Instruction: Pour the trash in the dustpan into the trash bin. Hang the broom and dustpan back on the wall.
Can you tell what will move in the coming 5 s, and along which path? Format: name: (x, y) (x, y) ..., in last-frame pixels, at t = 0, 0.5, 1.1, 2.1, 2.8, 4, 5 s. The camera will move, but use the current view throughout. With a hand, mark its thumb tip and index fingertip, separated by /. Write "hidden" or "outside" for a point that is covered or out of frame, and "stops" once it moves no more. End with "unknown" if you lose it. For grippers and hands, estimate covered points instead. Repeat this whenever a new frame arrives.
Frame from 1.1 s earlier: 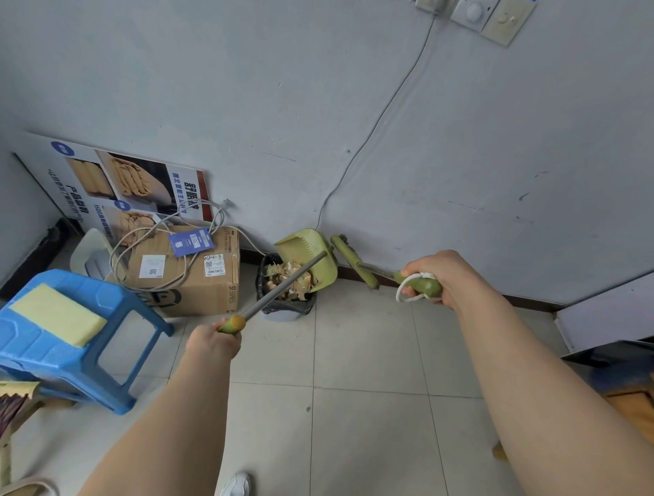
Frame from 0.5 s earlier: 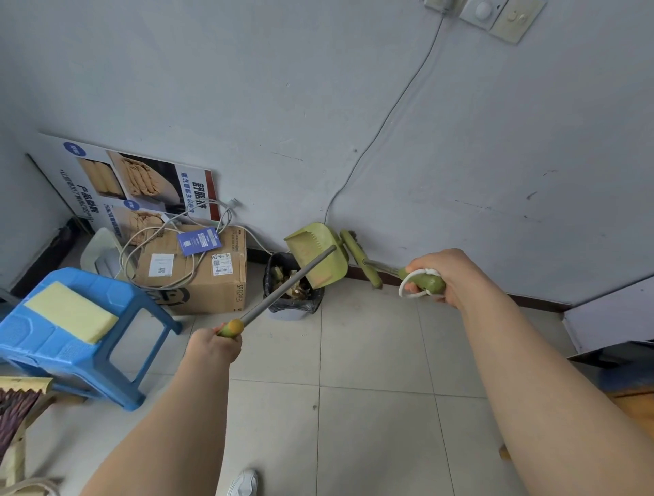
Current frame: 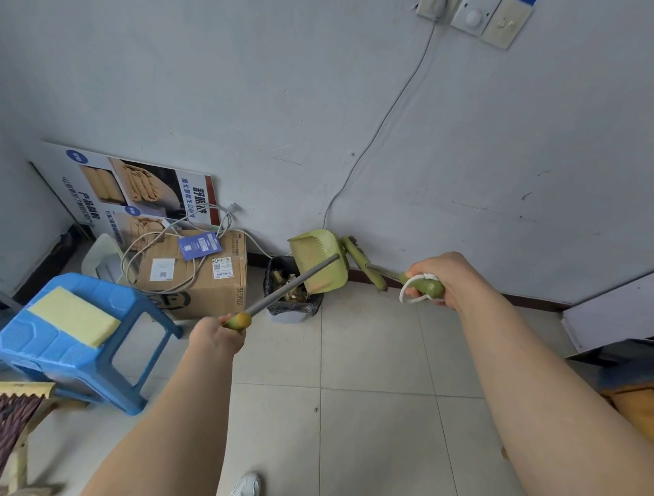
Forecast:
green long-handled dustpan: (318, 263) (336, 268) (406, 276) (505, 257) (506, 194) (537, 180) (556, 177)
green broom with metal handle and white loop: (388, 274) (410, 289) (489, 296) (571, 234) (563, 157) (585, 159) (595, 158)
left hand: (223, 318)/(225, 316) (225, 250)/(249, 260) (407, 206)/(384, 223) (549, 205)/(536, 207) (569, 161)/(537, 151) (574, 170)/(554, 160) (589, 165)/(567, 155)
right hand: (410, 283)/(414, 281) (438, 295)/(448, 289) (525, 286)/(530, 288) (630, 167)/(620, 180) (611, 109)/(610, 110) outside (650, 99)/(646, 96)

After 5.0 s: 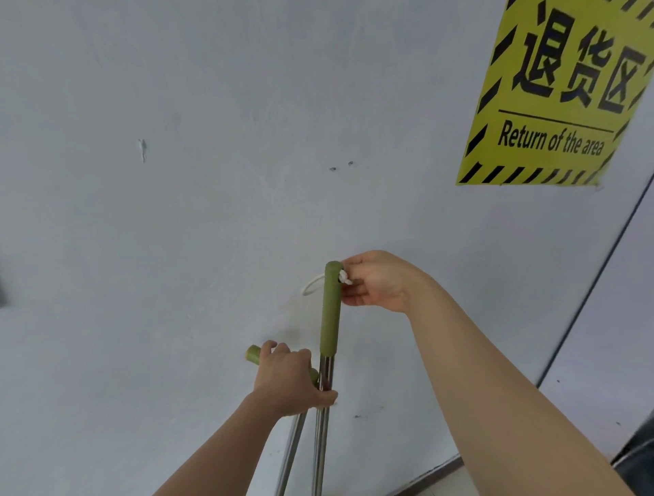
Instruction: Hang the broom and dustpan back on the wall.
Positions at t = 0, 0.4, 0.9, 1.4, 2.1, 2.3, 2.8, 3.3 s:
green long-handled dustpan: (292, 447) (289, 439) (294, 404) (288, 407) (286, 399) (287, 403) (286, 412) (286, 423)
green broom with metal handle and white loop: (324, 399) (317, 386) (319, 348) (312, 353) (311, 341) (313, 345) (311, 352) (314, 364)
left hand: (337, 392)/(304, 377) (331, 380)/(296, 372) (330, 336)/(297, 340) (323, 341)/(293, 352) (323, 334)/(293, 341) (323, 336)/(295, 344) (324, 343)/(296, 351) (325, 346)/(295, 349)
right hand: (337, 278)/(328, 277) (349, 219)/(344, 207) (346, 165)/(338, 161) (339, 176)/(328, 168) (343, 163)/(333, 158) (343, 163)/(330, 162) (340, 174)/(332, 173) (338, 202)/(337, 198)

